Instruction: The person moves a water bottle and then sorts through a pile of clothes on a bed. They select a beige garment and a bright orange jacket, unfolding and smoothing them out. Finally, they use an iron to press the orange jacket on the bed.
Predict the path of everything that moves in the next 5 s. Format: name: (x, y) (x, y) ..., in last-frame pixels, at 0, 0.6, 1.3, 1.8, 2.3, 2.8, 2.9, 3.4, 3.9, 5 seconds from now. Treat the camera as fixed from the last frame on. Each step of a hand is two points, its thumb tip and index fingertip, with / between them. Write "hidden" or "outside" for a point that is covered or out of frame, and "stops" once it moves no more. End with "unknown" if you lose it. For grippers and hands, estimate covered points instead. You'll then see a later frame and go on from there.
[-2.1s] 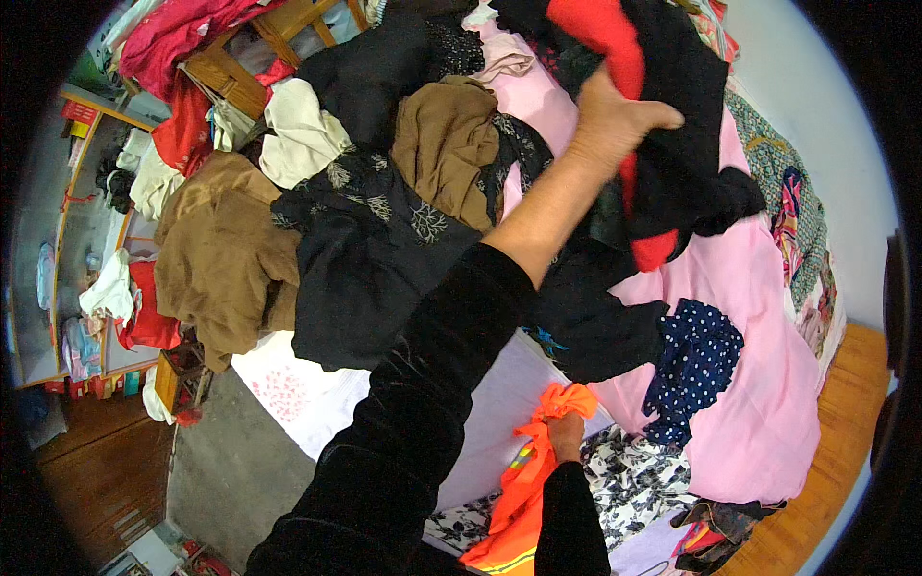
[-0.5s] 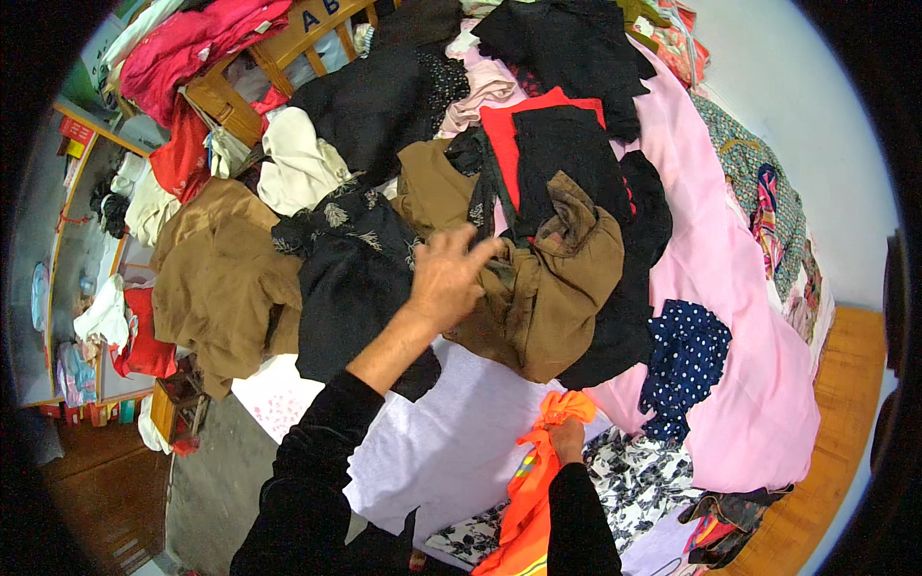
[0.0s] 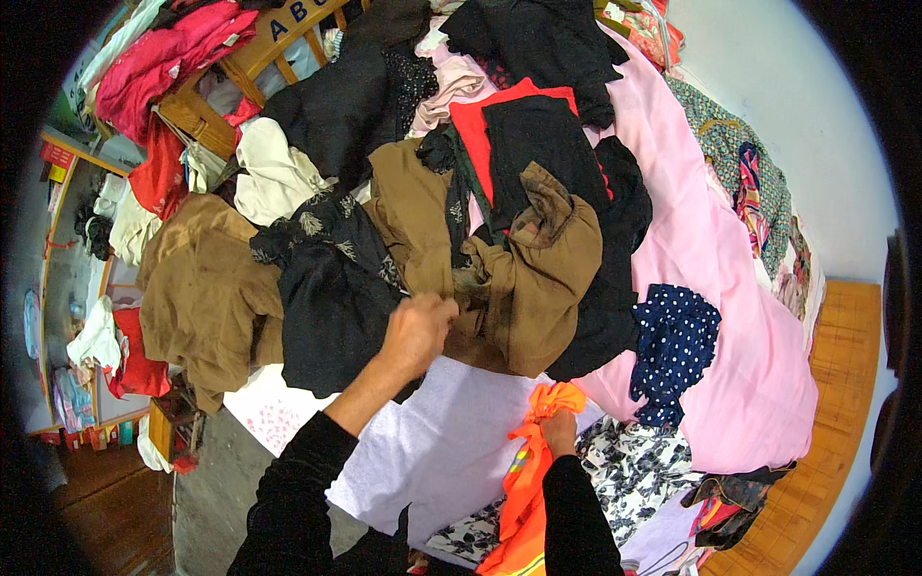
orange reflective jacket: (526, 482) (533, 480) (540, 478) (540, 475) (539, 476) (540, 476) (541, 476) (542, 476) (542, 473) (533, 476)
brown garment: (511, 274) (503, 286) (474, 260) (450, 249) stops
folded black garment: (331, 108) (331, 108) (331, 108) (331, 108) (326, 111) (309, 133) (302, 149) (308, 150) (431, 115) (512, 216)
left hand: (443, 323)/(447, 315) (485, 320)/(480, 300) (473, 202)/(475, 162) (354, 163)/(348, 144) (358, 158)/(361, 142) (279, 199)/(266, 182) (283, 210)/(267, 195) (272, 185)/(253, 191) (468, 181)/(478, 150) (414, 406)/(428, 391)

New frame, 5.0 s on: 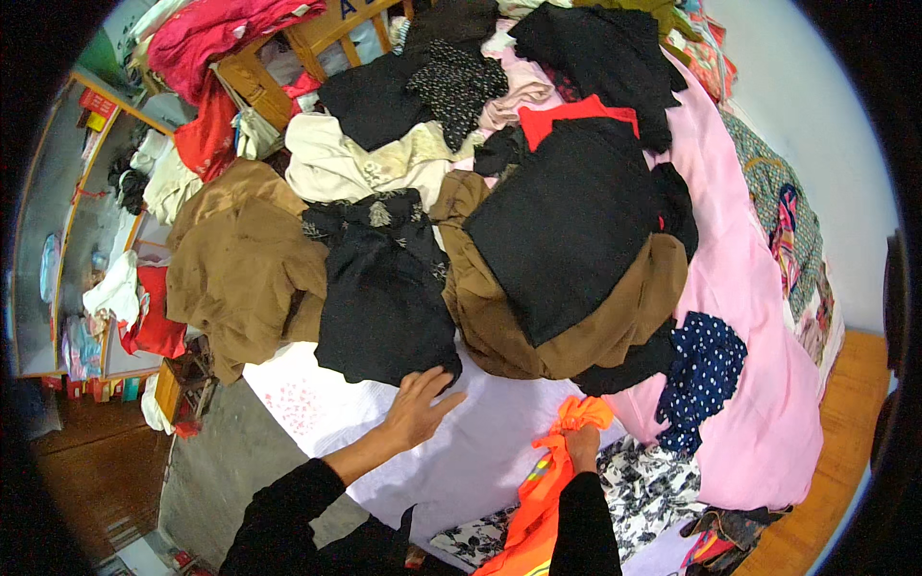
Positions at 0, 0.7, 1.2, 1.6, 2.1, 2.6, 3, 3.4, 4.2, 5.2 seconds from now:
orange reflective jacket: (545, 487) (560, 485) (560, 496) (560, 494) (561, 495) (552, 493) (547, 486) (550, 490) (549, 524) (523, 514)
beige trousers: (346, 163) (346, 163) (346, 163) (346, 163) (348, 173) (334, 123) (414, 249) (436, 330) stops
plain black garment: (386, 314) (398, 331) (419, 417) stops
black garment with branch pattern: (369, 216) (369, 216) (369, 216) (377, 273) (388, 290) (388, 290) hidden hidden hidden hidden
left hand: (444, 403)/(461, 390) (392, 290)/(386, 260) (400, 394)/(402, 373) (403, 305)/(421, 282) (380, 214)/(358, 184) (267, 78)/(266, 72) (387, 373)/(386, 357) (407, 405)/(406, 395) (403, 386)/(400, 369) (439, 571)/(446, 567)
right hand: (558, 430)/(574, 435) (568, 430)/(584, 434) (574, 430)/(587, 434) (572, 429)/(585, 431) (574, 428)/(586, 430) (568, 427)/(583, 431) (567, 420)/(579, 425) (569, 417)/(583, 421) (563, 501)/(571, 487) (491, 489)/(508, 485)

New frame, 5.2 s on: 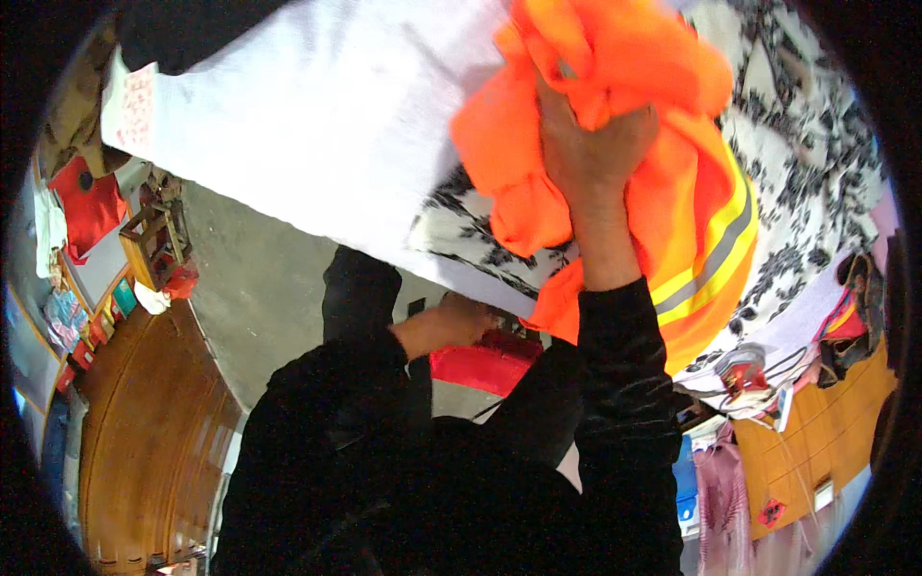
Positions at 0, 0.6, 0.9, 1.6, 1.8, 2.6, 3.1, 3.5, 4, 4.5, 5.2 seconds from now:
orange reflective jacket: (619, 158) (620, 173) (669, 353) (595, 406) (616, 412) (811, 504) (758, 261) stops
red-topped stool: (483, 363) (493, 345) hidden hidden hidden hidden hidden hidden hidden hidden hidden
left hand: (486, 329)/(496, 319) (503, 284)/(512, 274) (522, 258)/(534, 246) (507, 316)/(511, 299) (538, 366)/(548, 350) (806, 451)/(846, 453) outside unknown
right hand: (527, 70)/(566, 55) (551, 168)/(582, 138) (579, 373)/(608, 364) (584, 429)/(596, 427) (622, 463)/(635, 456) (755, 558)/(780, 559) (618, 193)/(686, 165) (546, 177)/(572, 143) (548, 181)/(577, 144) (546, 183)/(574, 148) (539, 196)/(550, 163)

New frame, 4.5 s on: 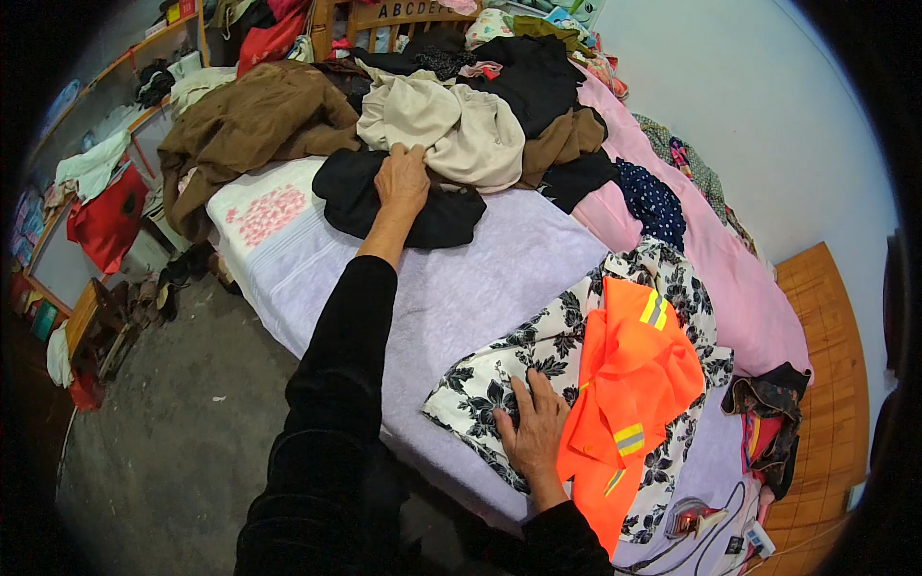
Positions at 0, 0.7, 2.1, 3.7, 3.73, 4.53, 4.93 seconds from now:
beige trousers: (442, 130) (434, 481) (480, 462) (462, 483) (460, 483) (532, 520) (524, 564)
left hand: (422, 161)/(421, 157) outside (358, 386)/(356, 374) (288, 403)/(296, 394) (289, 403)/(296, 394) (311, 369)/(312, 351) (406, 377)/(402, 335)
right hand: (497, 413)/(517, 382) (489, 432)/(498, 405) (642, 448)/(650, 437) (582, 421)/(602, 410) (582, 423)/(598, 411) (724, 566)/(717, 544) outside/(706, 561)

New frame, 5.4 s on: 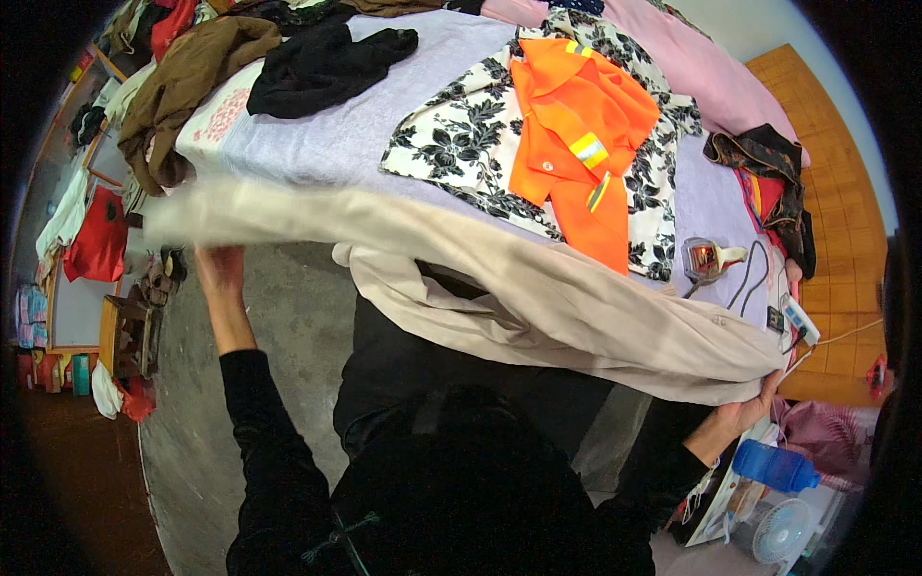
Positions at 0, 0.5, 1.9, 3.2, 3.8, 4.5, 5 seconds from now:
beige trousers: (533, 295) (525, 320) (543, 298) (519, 323) (514, 324) (525, 335) (523, 332)
left hand: (208, 229)/(213, 211) (268, 271)/(267, 259) (393, 207)/(386, 208) (325, 324)/(324, 310) (373, 320)/(365, 300) (357, 327)/(357, 321) (343, 324)/(338, 320)
right hand: (773, 368)/(767, 346) (739, 356)/(740, 344) (743, 330)/(742, 319) (725, 369)/(724, 356) (696, 385)/(689, 368) (673, 387)/(662, 372) (727, 388)/(724, 370)

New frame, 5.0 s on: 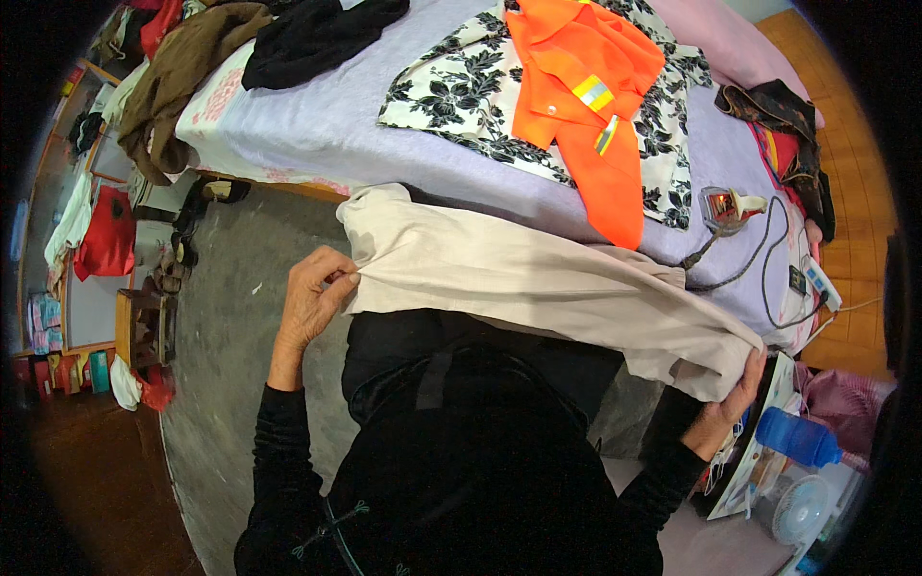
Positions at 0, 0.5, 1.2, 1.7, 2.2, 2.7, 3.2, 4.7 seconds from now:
beige trousers: (540, 281) (558, 281) (520, 148) (502, 143) (487, 142) (483, 139) (501, 143) (479, 135)
left hand: (353, 277)/(348, 274) (312, 215)/(312, 215) (260, 71)/(258, 74) (352, 60)/(349, 50) (380, 90)/(380, 71) (365, 91)/(362, 71) (386, 234)/(385, 211) (278, 134)/(273, 126)
right hand: (755, 354)/(752, 335) (825, 357)/(822, 325) (790, 165)/(782, 158) (683, 95)/(688, 102) (554, 105)/(558, 80) (552, 106)/(554, 80) (634, 262)/(637, 248) (518, 199)/(518, 181)

